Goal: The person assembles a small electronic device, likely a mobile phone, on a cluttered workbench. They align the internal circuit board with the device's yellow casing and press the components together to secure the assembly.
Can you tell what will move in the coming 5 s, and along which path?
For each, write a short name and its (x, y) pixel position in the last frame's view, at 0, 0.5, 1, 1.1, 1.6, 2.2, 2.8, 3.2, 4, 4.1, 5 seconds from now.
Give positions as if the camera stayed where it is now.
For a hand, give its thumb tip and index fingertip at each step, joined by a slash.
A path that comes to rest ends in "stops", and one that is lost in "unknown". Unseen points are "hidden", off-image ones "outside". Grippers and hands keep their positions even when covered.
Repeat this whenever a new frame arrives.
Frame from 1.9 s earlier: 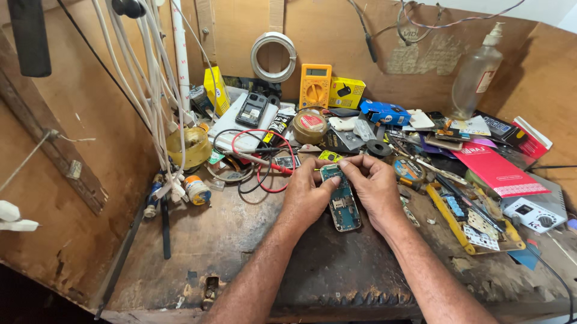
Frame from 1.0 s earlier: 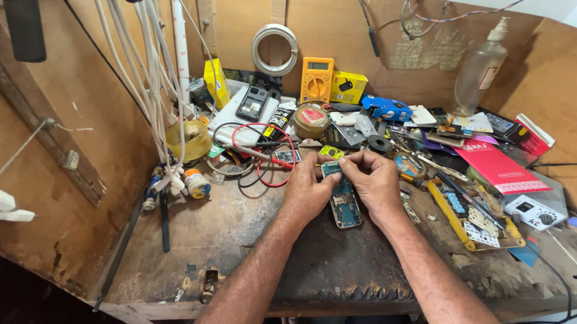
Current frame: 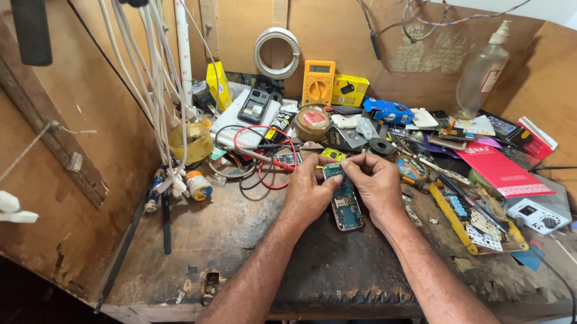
phone body with exposed teal circuit board: (343, 198) (336, 209) (334, 178) (335, 175) (338, 177) stops
left hand: (339, 179)/(333, 166) (328, 187)/(319, 167) (324, 174)/(320, 152) (324, 173)/(319, 151) (308, 159)/(322, 162) (314, 160)/(319, 164) (311, 159)/(323, 163) (316, 165)/(325, 161) stops
right hand: (343, 165)/(342, 167) (341, 179)/(341, 178) (328, 193)/(341, 162) (330, 192)/(344, 161) (335, 192)/(344, 164) stops

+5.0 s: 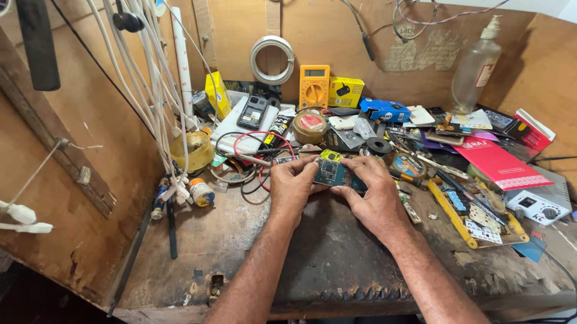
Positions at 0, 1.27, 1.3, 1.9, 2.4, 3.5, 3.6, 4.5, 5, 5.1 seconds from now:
phone body with exposed teal circuit board: (339, 175) (338, 175) (338, 174) (324, 162) (330, 198) (332, 198) stops
metal tweezers: hidden hidden hidden hidden hidden hidden hidden (380, 195) (367, 192) (366, 194)
left hand: (316, 165)/(322, 157) (324, 168)/(324, 155) (325, 169)/(324, 155) (300, 149)/(294, 138) (334, 179)/(324, 153) (332, 178)/(326, 156) (331, 178)/(324, 155) (331, 173)/(329, 164) stops
right hand: (335, 192)/(342, 161) (336, 190)/(343, 157) (336, 189)/(344, 156) (388, 152)/(391, 143) (419, 155)/(418, 152) (360, 162)/(366, 161) (363, 152)/(365, 151) (362, 166)/(359, 156) (366, 157)/(360, 151) (364, 159)/(358, 154)

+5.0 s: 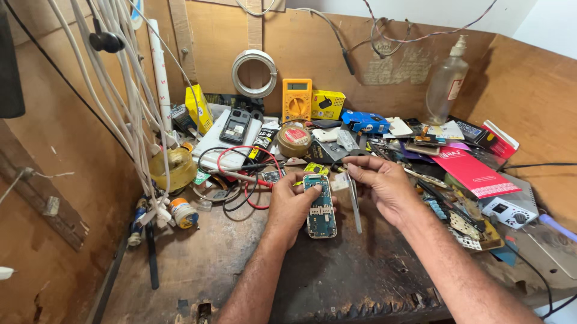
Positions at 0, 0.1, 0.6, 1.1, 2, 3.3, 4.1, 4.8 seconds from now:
phone body with exposed teal circuit board: (319, 207) (320, 207) (317, 200) (314, 193) (323, 199) (314, 178) (313, 183) (307, 181)
metal tweezers: (354, 203) (353, 205) (365, 219) (366, 229) (366, 229) hidden hidden hidden
small silver metal shield plate: (339, 184) (339, 184) (339, 184) (347, 180) (360, 171) (353, 181) (342, 180) (333, 185)
left hand: (319, 186)/(317, 176) (319, 187)/(317, 176) (313, 180)/(312, 173) (309, 182)/(306, 168) (323, 184)/(313, 172) (304, 174)/(311, 167) (305, 178)/(314, 169) (303, 182)/(303, 170)
right hand: (351, 168)/(345, 162) (349, 171)/(343, 166) (354, 180)/(356, 167) (335, 201)/(344, 192) (352, 170)/(354, 160) (352, 178)/(350, 169) (345, 177)/(340, 168) (330, 194)/(331, 173)

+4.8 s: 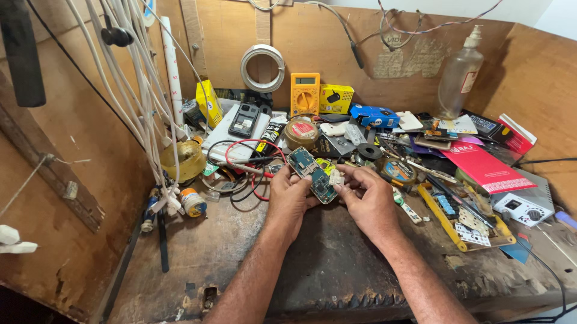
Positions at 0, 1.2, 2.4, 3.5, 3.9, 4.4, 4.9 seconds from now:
small silver metal shield plate: (336, 177) (327, 179) (324, 182) stops
right hand: (336, 188)/(338, 167) (329, 190)/(332, 171) (325, 192)/(328, 174) stops

